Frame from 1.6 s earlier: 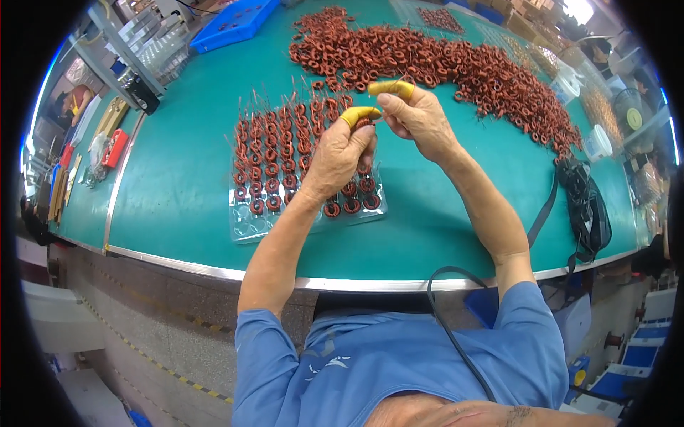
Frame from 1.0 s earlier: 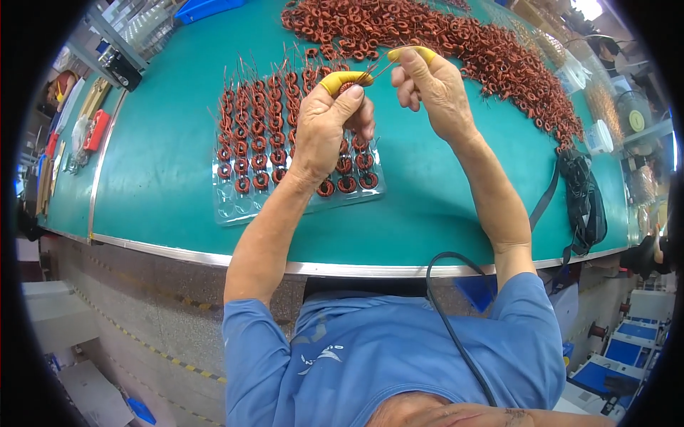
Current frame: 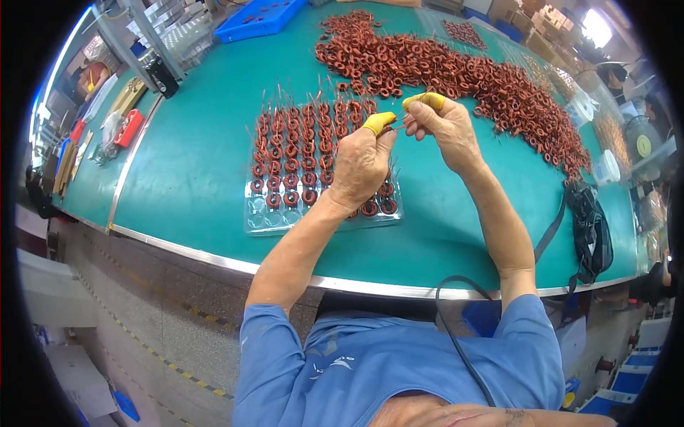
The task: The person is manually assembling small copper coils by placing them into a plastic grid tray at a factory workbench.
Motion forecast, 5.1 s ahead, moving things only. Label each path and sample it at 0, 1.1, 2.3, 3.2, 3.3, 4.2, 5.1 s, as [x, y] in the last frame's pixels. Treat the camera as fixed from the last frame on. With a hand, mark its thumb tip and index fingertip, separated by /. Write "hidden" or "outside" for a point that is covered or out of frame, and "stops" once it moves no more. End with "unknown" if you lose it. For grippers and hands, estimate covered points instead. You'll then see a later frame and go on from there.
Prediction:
copper wire ring coil: [382, 131] [379, 123] [378, 122] [402, 115] [355, 165] [329, 212] [329, 212]
left hand: [393, 134]/[392, 121] [387, 124]/[383, 114] [380, 115]/[388, 112] [453, 217]/[460, 201] [454, 258]/[467, 250] [448, 264]/[455, 259] [447, 259]/[460, 256]
right hand: [413, 105]/[406, 110] [398, 114]/[397, 128] [398, 114]/[398, 119] [417, 102]/[412, 95] [371, 142]/[363, 136] [418, 80]/[425, 68] [418, 91]/[432, 87]

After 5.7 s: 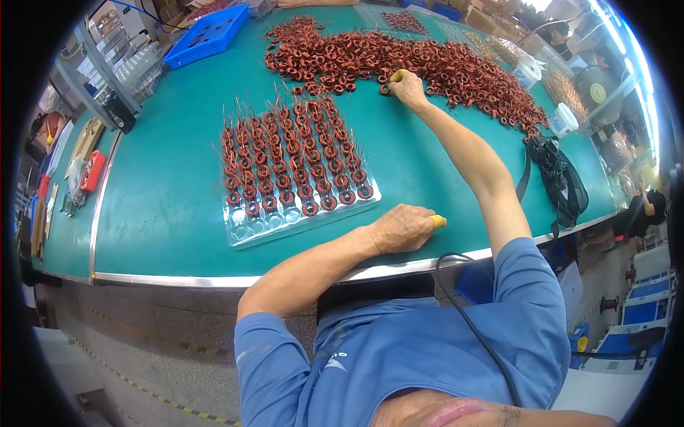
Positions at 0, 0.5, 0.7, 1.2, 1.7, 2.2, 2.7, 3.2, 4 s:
copper wire ring coil: [386, 90] [387, 103] [364, 118] [364, 131] [360, 123] [351, 123] [343, 124] [341, 124] [338, 117]
left hand: [432, 231]/[440, 225] [389, 135]/[372, 112] [361, 113]/[371, 113] [353, 116]/[368, 124] [354, 116]/[361, 121] [331, 118]/[343, 122] [338, 113]/[344, 118] [330, 113]/[338, 113] [333, 115]/[333, 108]
right hand: [389, 85]/[392, 84] [399, 97]/[397, 91] [379, 109]/[377, 95] [372, 120]/[370, 114] [367, 119]/[369, 115] [348, 137]/[355, 133] [352, 107]/[345, 114] [354, 111]/[351, 114] [352, 106]/[341, 111]

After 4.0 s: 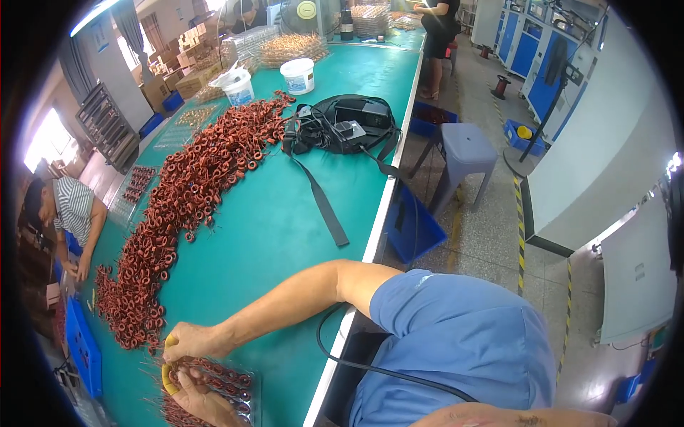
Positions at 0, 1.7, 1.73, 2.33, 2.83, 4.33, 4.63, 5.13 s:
left hand: [174, 372]/[169, 364] [176, 369]/[165, 359] [175, 369]/[164, 359] [177, 365]/[166, 357] [185, 364]/[175, 354] [158, 387]/[170, 373] [160, 385]/[177, 373] [175, 387]/[171, 371]
right hand: [169, 360]/[172, 363] [165, 345]/[173, 351] [164, 343]/[173, 351] [169, 345]/[167, 337] [183, 361]/[174, 350] [167, 370]/[170, 370] stops

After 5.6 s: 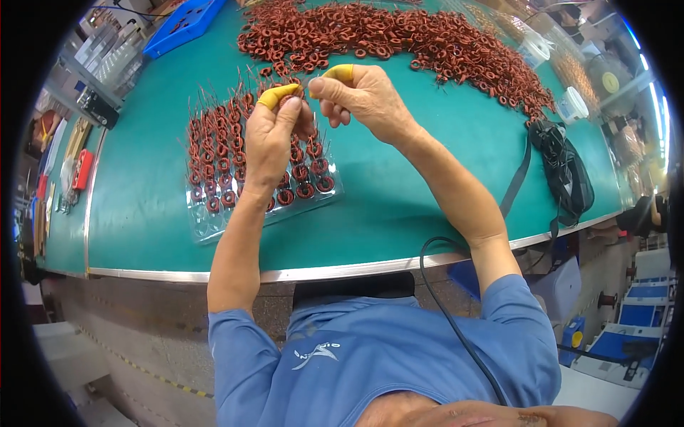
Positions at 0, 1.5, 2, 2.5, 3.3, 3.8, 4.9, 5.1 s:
copper wire ring coil: [289, 102] [294, 103] [298, 104] [338, 82] [245, 208] [245, 208] hidden hidden
left hand: [294, 98]/[299, 89] [298, 94]/[311, 92] [298, 95]/[310, 92] [399, 168]/[402, 146] [418, 229]/[416, 226] [412, 234]/[418, 229] [303, 93]/[329, 92] [304, 97]/[321, 94]
right hand: [313, 83]/[318, 99] [315, 86]/[322, 85] [324, 84]/[327, 68] [362, 60]/[356, 55] [253, 175]/[250, 167] [329, 42]/[334, 38] [330, 68]/[322, 65] [330, 75]/[327, 68]

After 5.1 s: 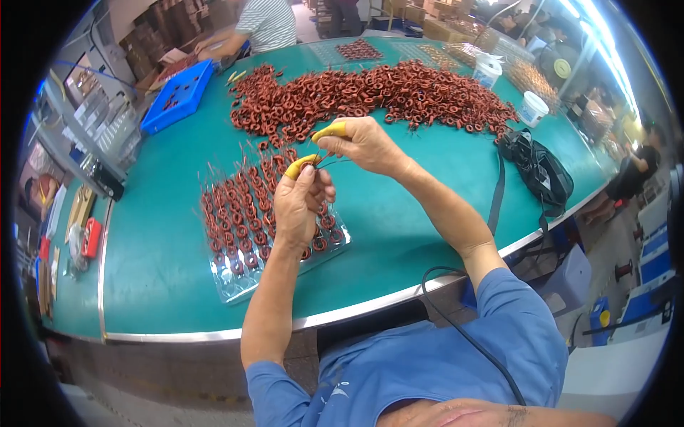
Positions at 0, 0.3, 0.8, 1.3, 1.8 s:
copper wire ring coil: [309, 167] [301, 174] [286, 166] [276, 169] [285, 165]
left hand: [305, 166]/[317, 161] [295, 165]/[307, 165] [279, 157]/[292, 156] [269, 164]/[278, 156] [290, 166]/[290, 153]
right hand: [322, 144]/[318, 138] [319, 169]/[325, 167] [321, 137]/[316, 143] [308, 166]/[308, 156] [306, 134]/[303, 153]

